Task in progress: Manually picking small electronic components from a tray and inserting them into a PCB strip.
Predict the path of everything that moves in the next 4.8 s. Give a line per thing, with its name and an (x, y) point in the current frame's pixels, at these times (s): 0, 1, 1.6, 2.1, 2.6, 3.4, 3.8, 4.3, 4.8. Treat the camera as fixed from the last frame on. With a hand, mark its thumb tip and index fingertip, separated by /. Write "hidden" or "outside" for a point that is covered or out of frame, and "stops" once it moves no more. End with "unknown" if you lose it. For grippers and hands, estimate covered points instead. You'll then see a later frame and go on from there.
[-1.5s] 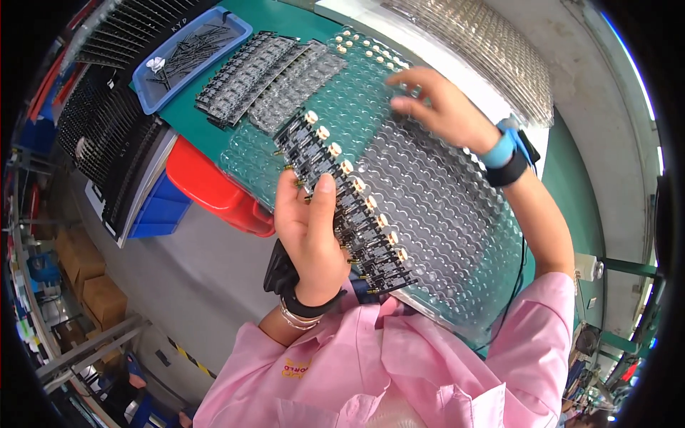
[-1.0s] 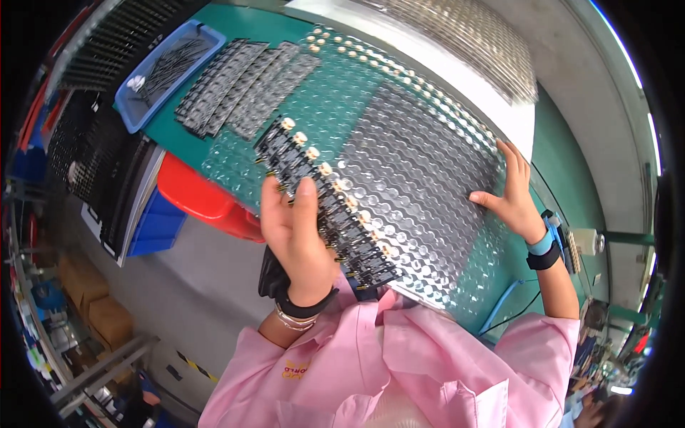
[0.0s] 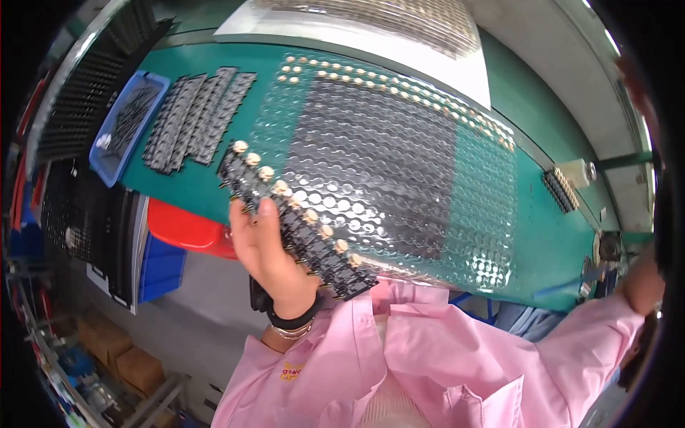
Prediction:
black PCB strip: (291, 225) (302, 217) (307, 207) (312, 203) (312, 200) (312, 196) (314, 195) (302, 207) (610, 201)
small round gold component: hidden (330, 160) (373, 249) (367, 249) (369, 250) (369, 244) (367, 246) (407, 214) (568, 224)
left hand: (256, 209)/(250, 188) (240, 206)/(233, 195) (243, 198)/(240, 190) (246, 197)/(245, 191) unknown
right hand: (363, 22)/outside (339, 159)/(332, 151) (391, 266)/(374, 234) (384, 266)/(374, 238) (389, 267)/(377, 242) (368, 246)/(382, 235) (368, 255)/(380, 237) (411, 248)/(411, 235) (563, 229)/(563, 230)

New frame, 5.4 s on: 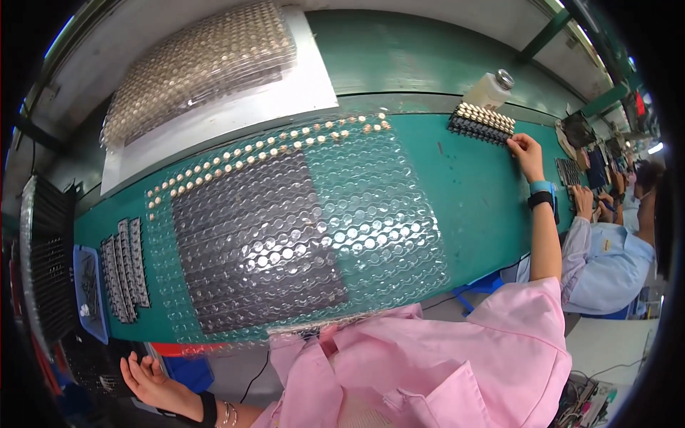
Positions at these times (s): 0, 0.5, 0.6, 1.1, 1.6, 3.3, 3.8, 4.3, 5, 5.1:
black PCB strip: (479, 128) (483, 142) stops
black PCB strip: (116, 278) (116, 278) (116, 278) (117, 267) (114, 313) (226, 392) (228, 292) (213, 298) (211, 291) (212, 291)
small round gold component: hidden hidden hidden hidden hidden (220, 285) (256, 292) (266, 304) (296, 322) (297, 321)
left hand: (131, 361)/(123, 355) (139, 296)/(117, 301) (133, 292)/(112, 297) (126, 288)/(112, 285) (114, 324)/(121, 300) (223, 360)/(190, 347) (238, 321)/(204, 298) (237, 326)/(212, 291) stops
right hand: (510, 140)/(511, 142) (536, 121)/(534, 118) (538, 104)/(535, 95) (299, 107)/(287, 96) (154, 196)/(148, 197) (220, 280)/(208, 274) (264, 301)/(249, 294) (273, 312)/(263, 298) (306, 337)/(290, 316) (308, 338)/(293, 317)

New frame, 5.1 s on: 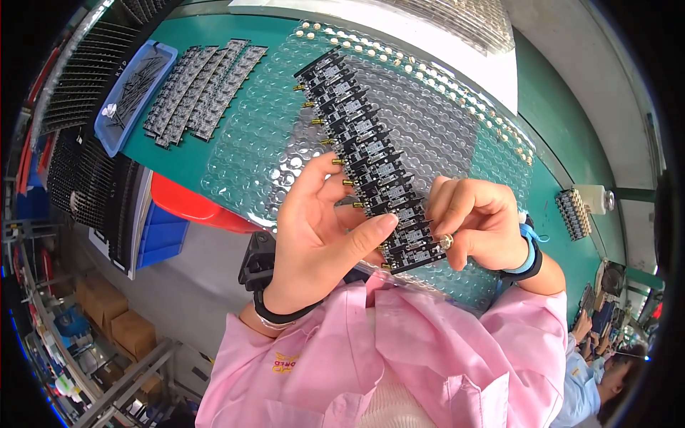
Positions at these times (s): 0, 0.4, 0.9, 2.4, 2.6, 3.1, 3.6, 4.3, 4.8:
black PCB strip: (372, 160) (379, 162) (354, 172) (417, 178) (418, 179) (418, 176) (425, 180) stops
small round gold component: (445, 242) (440, 247) (408, 249) (463, 259) (464, 261) (465, 255) (468, 260) (461, 261) (464, 255)
small round gold component: hidden hidden hidden (479, 210) (475, 211) (468, 236) (467, 241) (463, 242) (473, 238)
left hand: (392, 219)/(363, 156) (395, 223)/(370, 162) (369, 228)/(342, 166) (427, 237)/(411, 182) (428, 237)/(412, 182) (428, 231)/(412, 179) (436, 235)/(419, 183) stops
right hand: (441, 263)/(446, 236) (440, 269)/(441, 240) (525, 153)/(524, 148) (490, 209)/(475, 210) (486, 210)/(472, 212) (475, 245)/(472, 224) (472, 251)/(474, 233) (467, 254)/(468, 242) (474, 249)/(480, 239)

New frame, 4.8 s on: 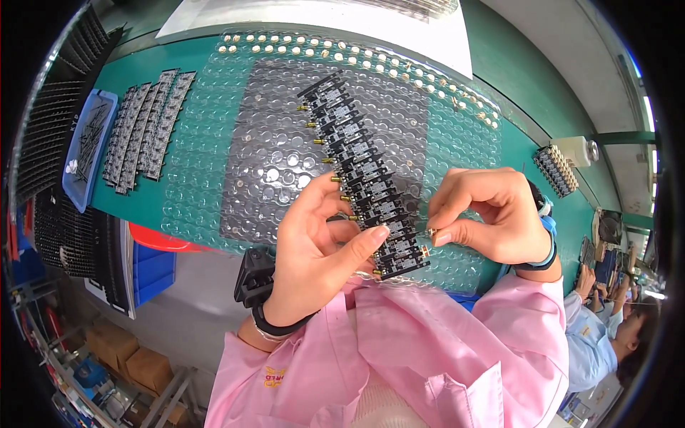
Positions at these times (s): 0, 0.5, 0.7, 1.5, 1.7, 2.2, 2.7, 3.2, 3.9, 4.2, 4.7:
black PCB strip: (364, 174) (368, 174) (372, 176) (362, 181) (350, 180) (350, 176) (350, 178) (367, 178) (389, 186) (391, 185) (384, 184)
small round gold component: (425, 251) (429, 255) (430, 257) (423, 265) (413, 265) (413, 261) (413, 260) (427, 262) (443, 272) (445, 272) (438, 272)
small round gold component: (432, 231) (427, 235) (425, 237) (417, 245) (405, 244) (404, 241) (406, 240) (420, 241) (439, 252) (441, 253) (433, 252)
small round gold component: hidden hidden hidden hidden hidden hidden (492, 124) (477, 145) (442, 215) (440, 231) (440, 235)
left hand: (385, 231)/(361, 178) (386, 232)/(362, 178) (387, 234)/(365, 178) (378, 240)/(353, 179) (365, 240)/(341, 179) (363, 236)/(338, 179) (364, 237)/(341, 180) (378, 239)/(359, 180) (400, 244)/(382, 188) (404, 243)/(386, 189) unknown

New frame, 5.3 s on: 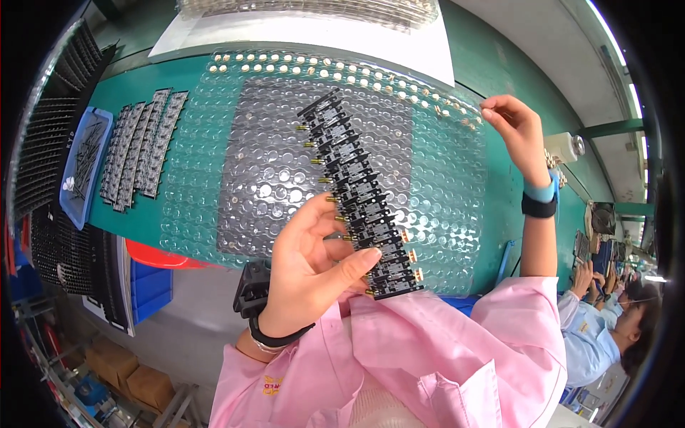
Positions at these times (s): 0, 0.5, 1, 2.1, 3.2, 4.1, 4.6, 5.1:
black PCB strip: (362, 194) (360, 194) (361, 195) (380, 199) (380, 204) (372, 201) stops
small round gold component: (418, 275) (417, 274) (418, 274) (431, 281) (426, 288) (420, 284) stops
small round gold component: (412, 256) (410, 254) (411, 255) (426, 262) (423, 270) (415, 265) stops
small round gold component: (405, 236) (403, 234) (403, 235) (421, 243) (420, 251) (411, 245) stops
small round gold component: hidden hidden hidden (422, 220) (416, 231) (405, 225) stops
small round gold component: hidden hidden hidden hidden hidden (462, 123) (462, 124) (430, 145)
left hand: (372, 251)/(354, 199) (371, 250)/(352, 198) (372, 250)/(351, 201) (390, 254)/(375, 200) (390, 260)/(375, 203) (380, 257)/(365, 201) (381, 257)/(365, 201) unknown
right hand: (488, 113)/(488, 112) (475, 127)/(476, 123) (485, 121)/(484, 118) (423, 232)/(432, 207) (437, 216)/(443, 194) (473, 120)/(473, 117) (469, 129)/(469, 122) (445, 146)/(441, 139)

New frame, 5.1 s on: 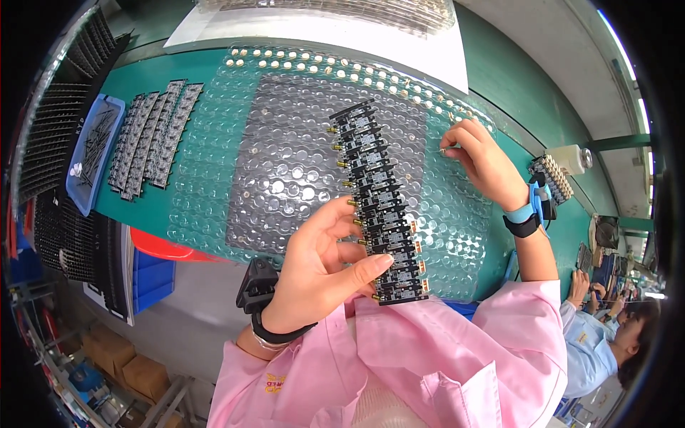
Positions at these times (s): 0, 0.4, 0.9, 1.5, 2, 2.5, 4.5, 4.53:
black PCB strip: (386, 202) (387, 203) (349, 199) (327, 197) (354, 201) (389, 210) (379, 206) (378, 207)
small round gold component: (429, 286) (429, 286) (404, 274) (384, 266) (405, 277) (430, 292) (420, 294) (419, 294)
small round gold component: (426, 268) (426, 268) (398, 253) (375, 245) (399, 258) (427, 273) (417, 274) (416, 274)
small round gold component: (422, 249) (422, 249) (389, 232) (366, 225) (392, 237) (425, 255) (413, 255) (412, 255)
small round gold component: (418, 228) (418, 229) (380, 211) (357, 203) (385, 217) (421, 235) (409, 234) (410, 235)
small round gold component: (443, 151) (452, 155) hidden hidden (418, 207) (422, 215) (404, 214) (404, 215)
right hand: (458, 153)/(454, 145) (458, 159)/(459, 153) (425, 189)/(419, 184) (400, 228)/(389, 223) (420, 216)/(415, 208) (425, 229)/(429, 205) (483, 128)/(480, 125) (483, 128)/(480, 125)

